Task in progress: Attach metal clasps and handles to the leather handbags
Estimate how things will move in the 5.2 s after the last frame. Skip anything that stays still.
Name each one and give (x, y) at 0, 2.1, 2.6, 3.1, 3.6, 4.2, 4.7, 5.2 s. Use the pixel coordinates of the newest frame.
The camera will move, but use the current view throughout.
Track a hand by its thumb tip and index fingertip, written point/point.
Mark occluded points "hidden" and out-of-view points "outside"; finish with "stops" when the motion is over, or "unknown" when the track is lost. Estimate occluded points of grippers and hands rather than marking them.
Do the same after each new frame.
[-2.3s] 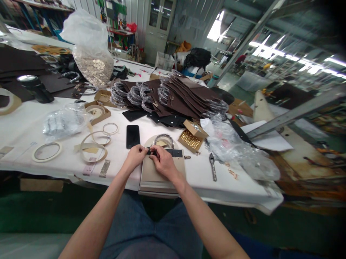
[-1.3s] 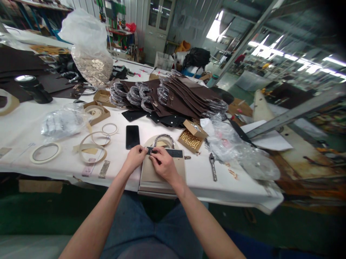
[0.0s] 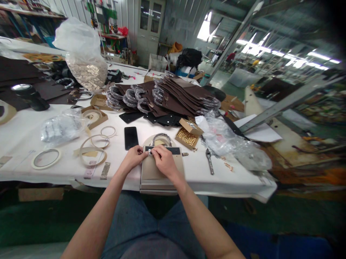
beige leather handbag with black trim: (162, 169) (156, 165) stops
dark metal hand tool: (209, 161) (152, 144) (153, 143) (153, 146) (154, 148) (150, 146) stops
right hand: (154, 151)/(150, 154) (148, 133)/(150, 146) (149, 131)/(152, 142) (144, 134)/(150, 147) (152, 133)/(155, 148) (149, 122)/(154, 134) (156, 128)/(159, 143) unknown

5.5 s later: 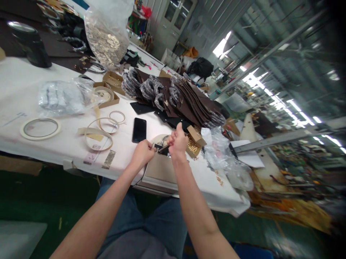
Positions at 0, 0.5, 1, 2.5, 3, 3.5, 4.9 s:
beige leather handbag with black trim: (161, 167) (159, 167) (161, 167) (161, 167) (163, 167) (167, 169) (179, 174)
dark metal hand tool: (168, 145) (163, 141) (166, 145) (165, 146) (168, 143) hidden (204, 175)
small metal clasp plate: (156, 149) (154, 147) (154, 147) (154, 147) (156, 147) (158, 150) (166, 157)
left hand: (154, 148)/(151, 148) (153, 149)/(151, 143) (152, 148)/(151, 144) (153, 148)/(151, 144) (153, 148)/(152, 144) (156, 147)/(152, 144) (165, 158)/(163, 155)
right hand: (181, 120)/(177, 136) (168, 115)/(170, 128) (171, 128)/(167, 143) (177, 123)/(174, 139) (170, 126)/(169, 141) unknown

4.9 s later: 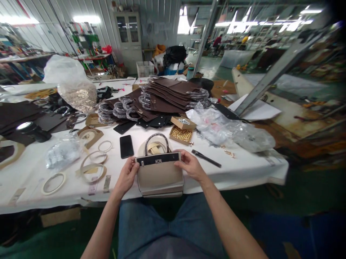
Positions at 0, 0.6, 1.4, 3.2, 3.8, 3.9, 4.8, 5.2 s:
small metal clasp plate: (142, 163) (142, 178) (141, 159) stops
left hand: (139, 163)/(140, 161) (138, 177)/(142, 175) (142, 157)/(140, 163) (164, 155)/(163, 151) (164, 155)/(163, 155) (164, 155)/(163, 155) (163, 155)/(161, 153) (164, 152)/(161, 151)
right hand: (176, 163)/(179, 159) (177, 168)/(184, 168) (170, 153)/(175, 153) unknown

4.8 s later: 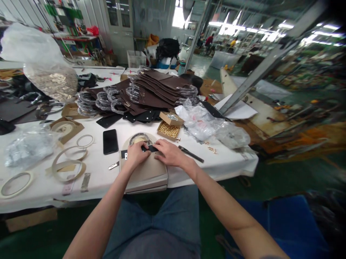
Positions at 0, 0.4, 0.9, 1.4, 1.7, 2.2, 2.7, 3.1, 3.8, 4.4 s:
right hand: (156, 156)/(152, 148) (155, 153)/(152, 149) (156, 152)/(153, 148) (156, 152)/(153, 149) (157, 152)/(154, 149) (157, 152)/(154, 149) (156, 153)/(153, 150) (161, 145)/(158, 143) (155, 150)/(154, 148) (154, 149)/(153, 148)

